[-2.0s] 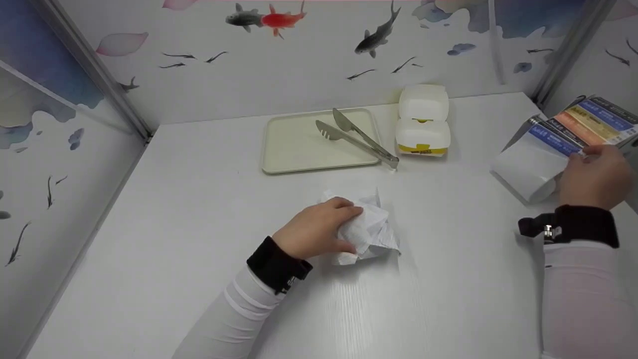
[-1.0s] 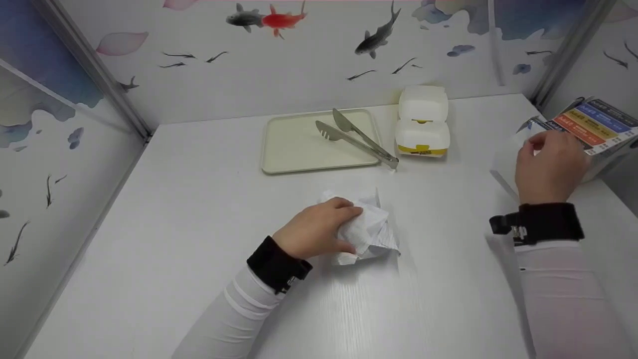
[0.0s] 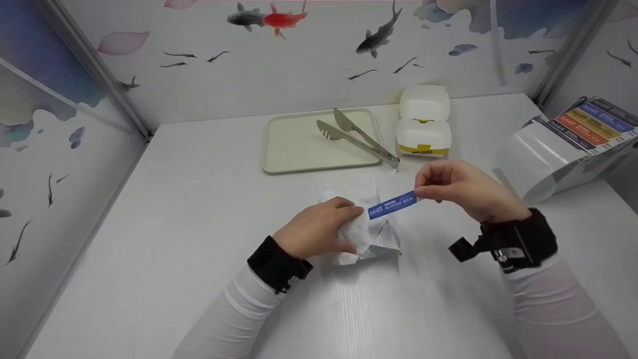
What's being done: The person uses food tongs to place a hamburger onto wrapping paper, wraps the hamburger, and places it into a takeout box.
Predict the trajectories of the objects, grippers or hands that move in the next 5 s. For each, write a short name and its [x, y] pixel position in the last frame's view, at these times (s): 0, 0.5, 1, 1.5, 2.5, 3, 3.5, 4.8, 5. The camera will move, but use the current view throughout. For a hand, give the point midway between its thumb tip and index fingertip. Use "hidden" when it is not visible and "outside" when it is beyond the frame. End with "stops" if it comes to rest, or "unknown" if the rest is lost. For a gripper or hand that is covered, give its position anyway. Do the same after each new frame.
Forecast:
blue label sticker: [392, 205] [383, 209] [379, 213] [379, 215] [379, 218] [381, 216] [373, 220] stops
right hand: [419, 193] [409, 198] [404, 204] [403, 207] [403, 214] [409, 199] [394, 227] [385, 215] [395, 200]

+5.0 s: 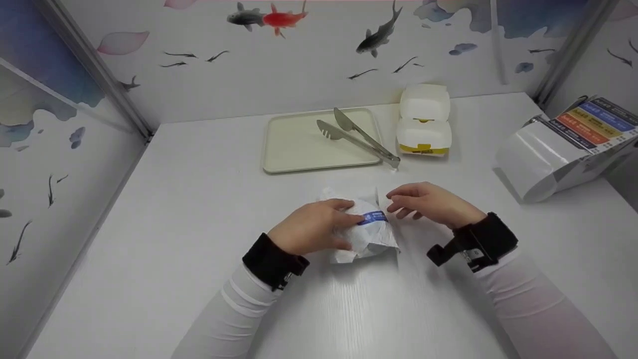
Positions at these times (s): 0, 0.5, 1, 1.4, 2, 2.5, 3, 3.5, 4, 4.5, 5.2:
white and yellow clamshell takeout box: [424, 122] [424, 122] [424, 122] [424, 121] [438, 126] [396, 112] [336, 163] [335, 172] [346, 153] [433, 182] [444, 225]
left hand: [361, 234] [349, 212] [345, 208] unknown
right hand: [395, 200] [437, 164] [448, 152] [435, 153] [452, 153] [451, 151] [426, 166] [420, 152] [427, 151] [484, 141] [470, 174]

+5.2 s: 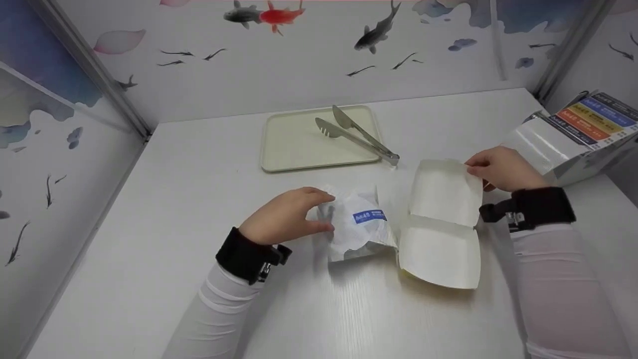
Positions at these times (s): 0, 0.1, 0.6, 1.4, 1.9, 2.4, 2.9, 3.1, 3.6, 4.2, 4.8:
hamburger wrapped in white paper: [357, 224] [357, 224] [357, 224] [357, 224] [352, 224] [349, 220] [362, 205] [377, 200] [430, 203] [449, 222] [439, 238]
blue label sticker: [369, 215] [369, 215] [369, 215] [369, 215] [363, 216] [361, 213] [374, 198] [391, 193] [445, 196] [464, 215] [451, 230]
left hand: [337, 215] [338, 216] [329, 205] [335, 221] [341, 222] [340, 217] [354, 206] [368, 202] [413, 206] [428, 226] [424, 246]
right hand: [469, 171] [468, 170] [459, 156] [387, 213] [375, 221] [369, 219] [383, 198] [396, 191] [448, 190] [467, 208] [454, 227]

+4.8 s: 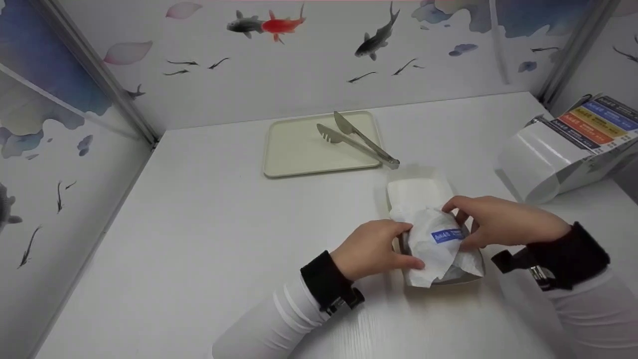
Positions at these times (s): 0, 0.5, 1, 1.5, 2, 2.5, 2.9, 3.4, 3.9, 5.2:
hamburger wrapped in white paper: [437, 243] [404, 234] [359, 220] [362, 222] [361, 223] [361, 221] [363, 219] [366, 218] [368, 218] [373, 223]
blue label sticker: [448, 235] [415, 227] [369, 213] [371, 215] [372, 216] [371, 213] [373, 212] [374, 211] [378, 209] [384, 212]
white and yellow clamshell takeout box: [429, 224] [400, 215] [354, 204] stops
left hand: [423, 251] [391, 239] [348, 224] [341, 220] [342, 226] [344, 233] [346, 231] [351, 228] [348, 231] [357, 252]
right hand: [453, 233] [422, 225] [378, 211] [393, 210] [388, 220] [386, 220] [386, 220] [388, 216] [391, 216] [404, 258]

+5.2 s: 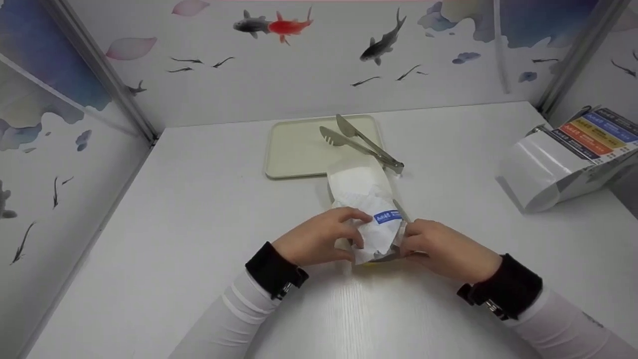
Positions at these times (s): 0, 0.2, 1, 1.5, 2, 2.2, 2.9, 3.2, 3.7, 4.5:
left hand: [360, 255] [364, 253] [367, 247] [368, 249] [368, 231] [360, 214] [371, 225] [371, 226] [370, 229] [345, 189]
right hand: [407, 262] [407, 262] [407, 263] [409, 260] [417, 229] [416, 208] [403, 229] [405, 234] [404, 234] [410, 188]

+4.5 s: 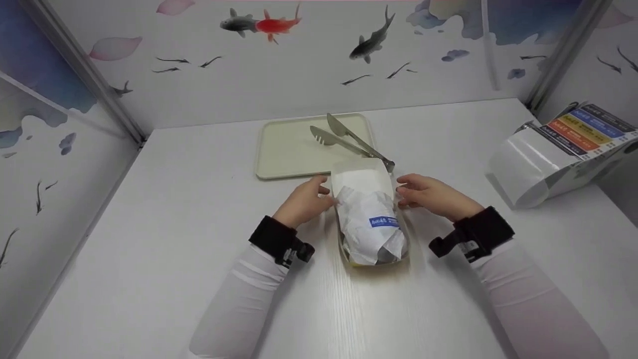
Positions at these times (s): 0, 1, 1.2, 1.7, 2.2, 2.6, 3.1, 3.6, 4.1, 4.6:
hamburger wrapped in white paper: [371, 229] [371, 229] [371, 229] [371, 229] [370, 246] [364, 239] [364, 237] hidden hidden hidden
white and yellow clamshell takeout box: [368, 212] [372, 217] [367, 215] [363, 217] [369, 223] [363, 216] [361, 214] [358, 211] [354, 211] [351, 211]
left hand: [336, 189] [353, 194] [348, 198] [349, 198] [362, 236] [358, 226] [362, 219] [361, 217] [356, 220] [344, 214]
right hand: [401, 187] [390, 195] [395, 192] [397, 213] [390, 224] [385, 218] [381, 217] [376, 216] [370, 221] [374, 222]

